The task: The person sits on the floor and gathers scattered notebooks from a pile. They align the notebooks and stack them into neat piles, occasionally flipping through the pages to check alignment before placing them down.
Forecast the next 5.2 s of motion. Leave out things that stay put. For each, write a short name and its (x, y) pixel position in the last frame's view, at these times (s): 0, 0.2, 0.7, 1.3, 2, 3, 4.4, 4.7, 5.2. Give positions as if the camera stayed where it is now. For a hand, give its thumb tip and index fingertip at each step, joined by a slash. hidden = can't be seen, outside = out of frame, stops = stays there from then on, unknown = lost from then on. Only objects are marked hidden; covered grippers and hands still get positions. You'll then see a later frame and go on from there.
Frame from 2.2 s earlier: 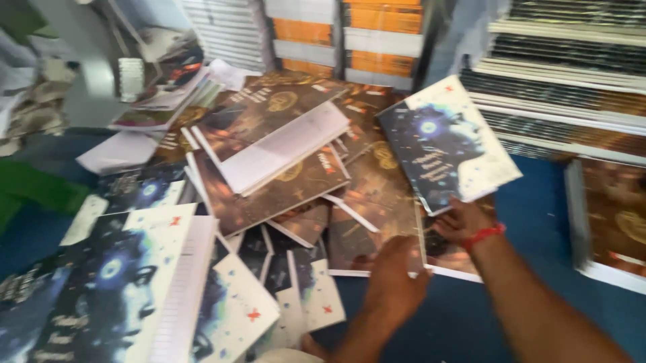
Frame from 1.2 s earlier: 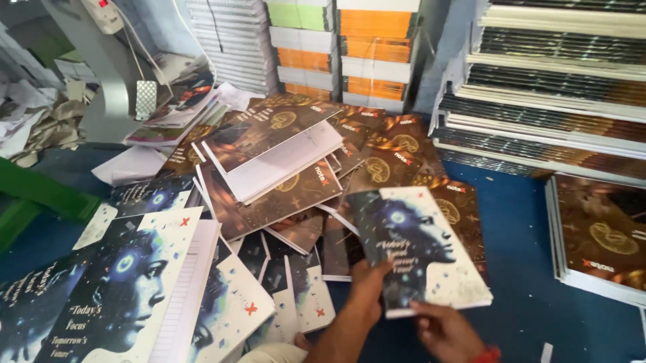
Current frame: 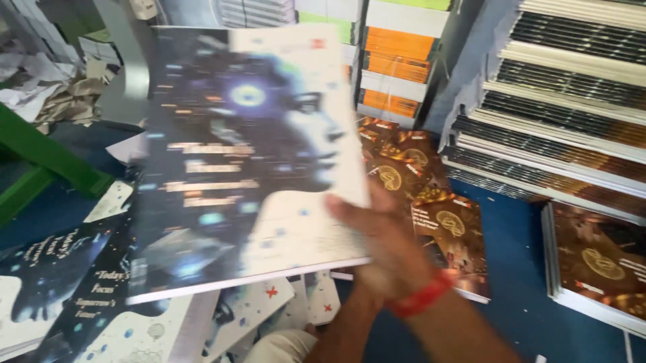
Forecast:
blue and white face-cover notebook: (250, 161) (149, 216) (159, 253) (186, 204) stops
brown noteX notebook: (451, 245) (451, 245) (451, 245) (451, 245) (451, 245) (477, 284) (464, 302) (467, 299) (453, 347)
brown noteX notebook: (389, 182) (389, 182) (389, 182) (389, 182) (389, 182) (389, 182) (378, 189) (383, 195) (445, 276)
left hand: (370, 230)/(390, 225) (385, 238)/(400, 241) (406, 254)/(411, 257) (386, 274)/(390, 268) (327, 259)/(324, 253) outside/(467, 338) (348, 207)/(351, 209) (369, 227)/(371, 222) (440, 331)/(446, 330)
right hand: (336, 207)/(326, 182) (221, 232)/(221, 219) (225, 290)/(235, 314) (454, 294)/(448, 296) (465, 294)/(458, 287) (455, 310)/(453, 298) (459, 331)/(453, 321) (453, 310)/(451, 309) (463, 293)/(467, 310)

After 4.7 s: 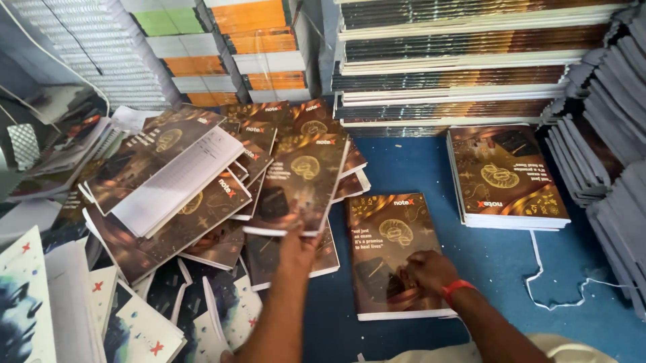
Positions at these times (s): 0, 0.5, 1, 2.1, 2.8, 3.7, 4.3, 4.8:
brown noteX notebook: (400, 255) (395, 306) hidden hidden hidden hidden hidden hidden
brown noteX notebook: (296, 184) (383, 235) (396, 248) (400, 250) (400, 250) hidden hidden hidden
brown noteX notebook: hidden hidden hidden (303, 277) (302, 246) (405, 248) (404, 252) (401, 253)
brown noteX notebook: (174, 227) (174, 227) (174, 227) (194, 227) (235, 239) stops
left hand: (302, 215)/(304, 209) (399, 285)/(405, 282) (361, 277)/(349, 267) (272, 257)/(251, 238) (279, 219)/(277, 207) (372, 256)/(362, 241) (371, 257)/(352, 244) (369, 267)/(355, 251)
right hand: (405, 261)/(406, 260) (408, 244)/(419, 255) (430, 262)/(439, 257) (426, 270)/(441, 255) (422, 263)/(437, 254) (433, 238)/(444, 226) (428, 242)/(436, 239) (425, 251)/(444, 253)

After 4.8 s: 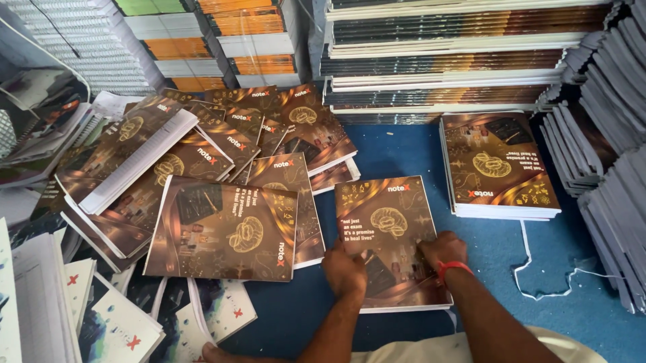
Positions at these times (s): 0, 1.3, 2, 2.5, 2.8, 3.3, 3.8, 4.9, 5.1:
brown noteX notebook: (222, 229) (233, 229) (376, 225) (396, 242) (397, 245) (396, 245) (401, 247) stops
brown noteX notebook: (293, 192) (293, 192) (293, 192) (293, 192) (293, 192) (293, 192) (293, 192) (305, 259) (322, 237)
left hand: (359, 256)/(345, 241) (248, 216)/(251, 198) (348, 203)/(342, 188) (353, 238)/(345, 235) (357, 239)/(345, 233) (343, 235)/(343, 244) (322, 233)/(321, 232) (274, 267)/(273, 246) (287, 254)/(283, 232)
right hand: (416, 240)/(435, 242) (423, 211)/(430, 203) (408, 216)/(413, 200) (416, 226)/(435, 209) (415, 230)/(432, 214) (414, 235)/(429, 221) (419, 237)/(434, 223) (405, 211)/(424, 198) (401, 200)/(396, 199)

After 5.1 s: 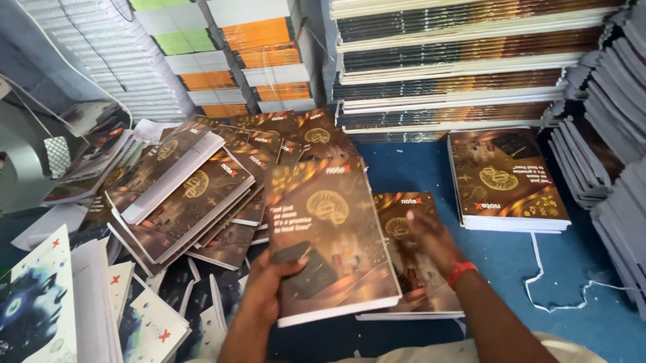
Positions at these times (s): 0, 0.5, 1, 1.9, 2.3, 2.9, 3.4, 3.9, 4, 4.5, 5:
brown noteX notebook: (331, 237) (420, 250) (436, 255) (441, 255) (443, 256) (445, 255) (428, 252) (444, 294) (444, 294) hidden hidden
brown noteX notebook: (190, 202) (190, 202) (190, 202) (190, 202) (195, 200) (218, 212) (258, 171) (383, 220) (393, 224) (427, 250) (436, 258)
left hand: (303, 265)/(300, 245) (390, 269)/(364, 239) (398, 276)/(380, 257) (317, 240)/(312, 225) (228, 243)/(197, 202) (233, 237)/(226, 233) (281, 200)/(281, 199) (405, 245)/(397, 235) (420, 252)/(409, 228) (372, 253)/(361, 235) (372, 259)/(358, 258)
right hand: (412, 214)/(409, 214) (443, 239)/(459, 235) (467, 247)/(487, 243) (477, 271)/(477, 262) (465, 251)/(479, 248) (465, 248)/(477, 240) (447, 228)/(459, 209) (433, 205)/(397, 206) (415, 219)/(407, 211) (448, 233)/(446, 233) (455, 246)/(463, 250)

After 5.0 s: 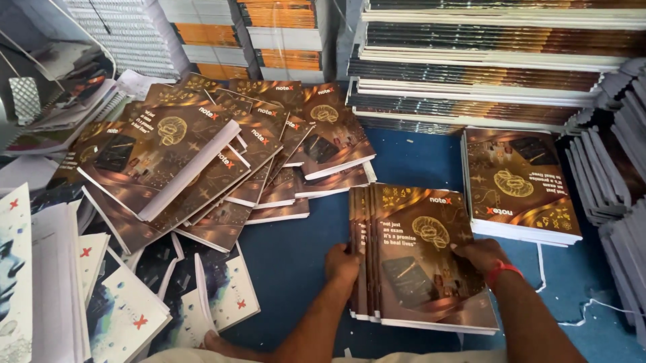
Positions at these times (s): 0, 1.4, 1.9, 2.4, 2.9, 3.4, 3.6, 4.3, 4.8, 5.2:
left hand: (363, 248)/(348, 245) (337, 271)/(341, 236) (317, 293)/(298, 222) (315, 277)/(306, 231) (313, 284)/(287, 205) (309, 274)/(270, 207) (307, 272)/(266, 204) (301, 269)/(267, 207) (300, 269)/(282, 234) (300, 281)/(280, 232)
right hand: (449, 244)/(455, 248) (398, 256)/(393, 203) (382, 269)/(383, 210) (401, 270)/(407, 215) (414, 277)/(419, 208) (411, 267)/(443, 196) (412, 274)/(431, 201) (407, 266)/(434, 205) (419, 267)/(433, 232) (414, 271)/(425, 237)

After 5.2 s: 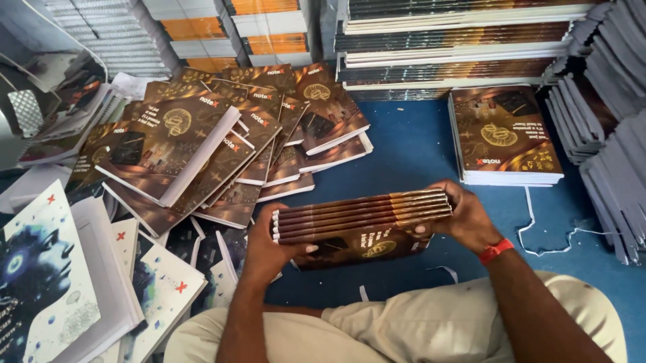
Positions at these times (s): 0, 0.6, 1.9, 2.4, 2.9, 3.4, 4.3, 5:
bundle of brown noteX notebooks: (361, 226) (356, 226) (369, 231) (394, 159) (464, 162) (503, 126) (491, 145) (489, 144)
left hand: (314, 250)/(290, 209) (347, 239)/(347, 216) (342, 247)/(347, 226) (297, 134)/(261, 108) (416, 150)/(412, 153) (455, 119)/(449, 124) (459, 132)/(431, 125) (459, 124)/(421, 128)
right hand: (417, 229)/(424, 197) (409, 233)/(417, 202) (378, 244)/(383, 216) (445, 199)/(450, 157) (502, 164)/(491, 168) (540, 118)/(524, 132) (511, 139)/(514, 152) (525, 132)/(547, 143)

